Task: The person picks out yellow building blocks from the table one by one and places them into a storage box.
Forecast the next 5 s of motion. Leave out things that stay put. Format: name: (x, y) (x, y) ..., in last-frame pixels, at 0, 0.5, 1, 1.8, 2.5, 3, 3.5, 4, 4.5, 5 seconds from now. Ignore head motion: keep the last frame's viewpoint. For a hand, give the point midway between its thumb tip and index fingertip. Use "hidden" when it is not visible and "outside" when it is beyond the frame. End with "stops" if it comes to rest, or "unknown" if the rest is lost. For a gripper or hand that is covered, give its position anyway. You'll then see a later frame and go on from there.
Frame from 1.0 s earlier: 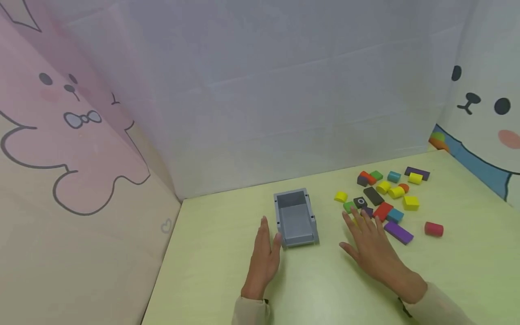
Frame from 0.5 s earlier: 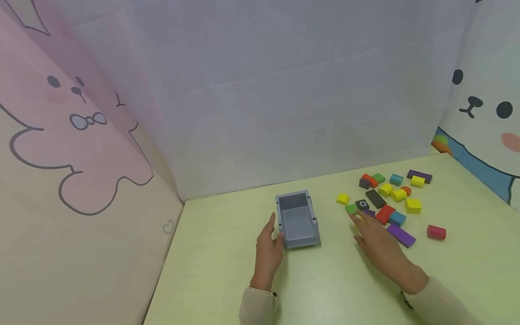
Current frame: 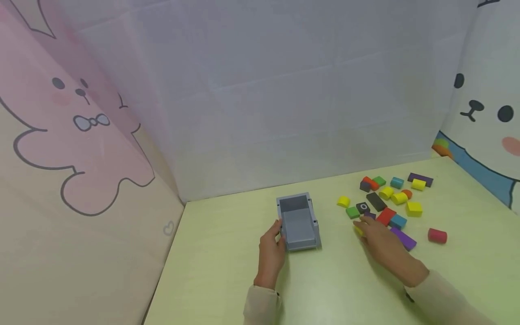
yellow cylinder block: (358, 230) (358, 229) (355, 229) (341, 216) (323, 211) (306, 215) (296, 224) (294, 229) (293, 232) (293, 234)
right hand: (357, 232) (357, 229) (354, 228) (338, 219) (321, 212) (304, 218) (294, 226) (292, 232) stops

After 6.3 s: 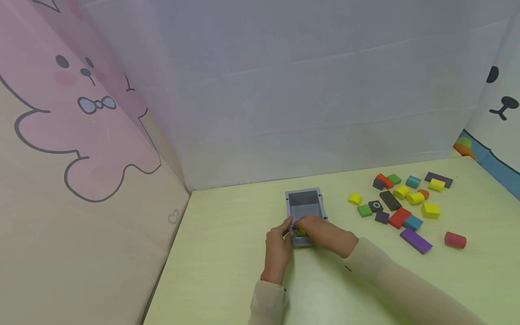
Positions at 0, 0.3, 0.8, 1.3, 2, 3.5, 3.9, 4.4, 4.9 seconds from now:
yellow half-round block: (355, 199) (355, 199) (355, 199) (355, 199) (355, 199) (353, 199) (353, 199) (348, 194) (338, 192)
right hand: (298, 231) (298, 231) (304, 224) (318, 209) (347, 198) (352, 200) (352, 200) (346, 196) (336, 195)

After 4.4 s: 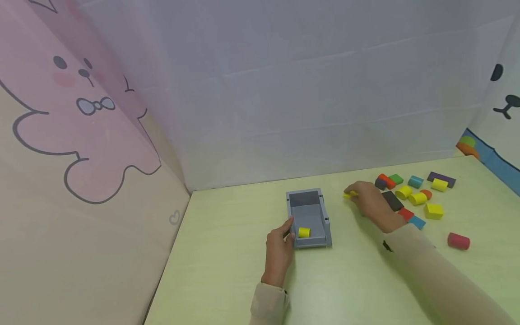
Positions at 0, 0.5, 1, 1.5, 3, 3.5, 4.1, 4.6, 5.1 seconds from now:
yellow half-round block: (349, 195) (340, 193) (325, 196) (313, 205) (313, 228) (312, 230) hidden hidden hidden
right hand: (347, 197) (337, 196) (324, 200) (312, 211) (313, 228) (313, 227) (311, 230) stops

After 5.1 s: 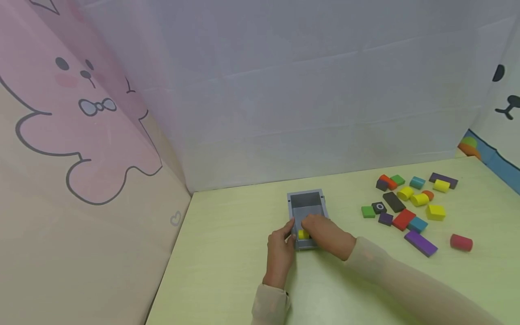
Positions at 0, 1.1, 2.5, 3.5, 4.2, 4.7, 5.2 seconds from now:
right hand: (310, 231) (314, 219) (350, 199) (376, 192) (389, 190) (394, 192) (397, 193)

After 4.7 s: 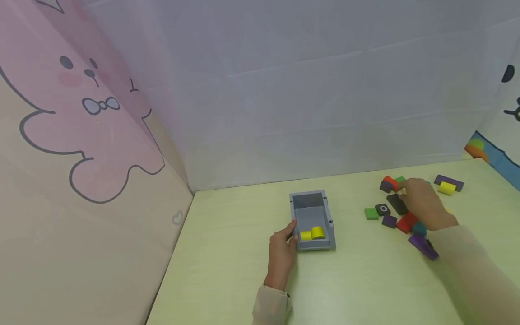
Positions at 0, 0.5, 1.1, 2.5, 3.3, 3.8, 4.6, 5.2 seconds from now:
yellow rounded block: hidden hidden (407, 195) (374, 191) (353, 196) (341, 196) (323, 202) (311, 210)
right hand: (398, 194) (401, 195) (406, 196) (371, 192) (350, 198) (337, 199) (321, 205) (309, 214)

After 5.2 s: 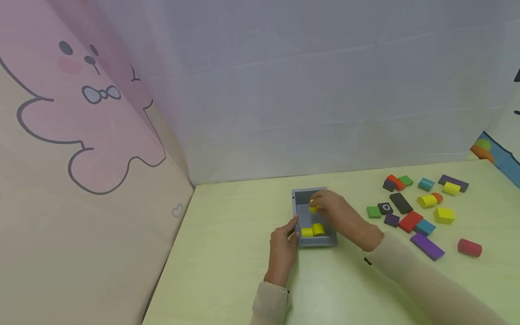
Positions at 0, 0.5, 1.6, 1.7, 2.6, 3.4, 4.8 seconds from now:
yellow rounded block: (314, 208) (309, 214) (305, 221) stops
right hand: (312, 211) (306, 216) (301, 223) (301, 223) (302, 223) (302, 223) (328, 198)

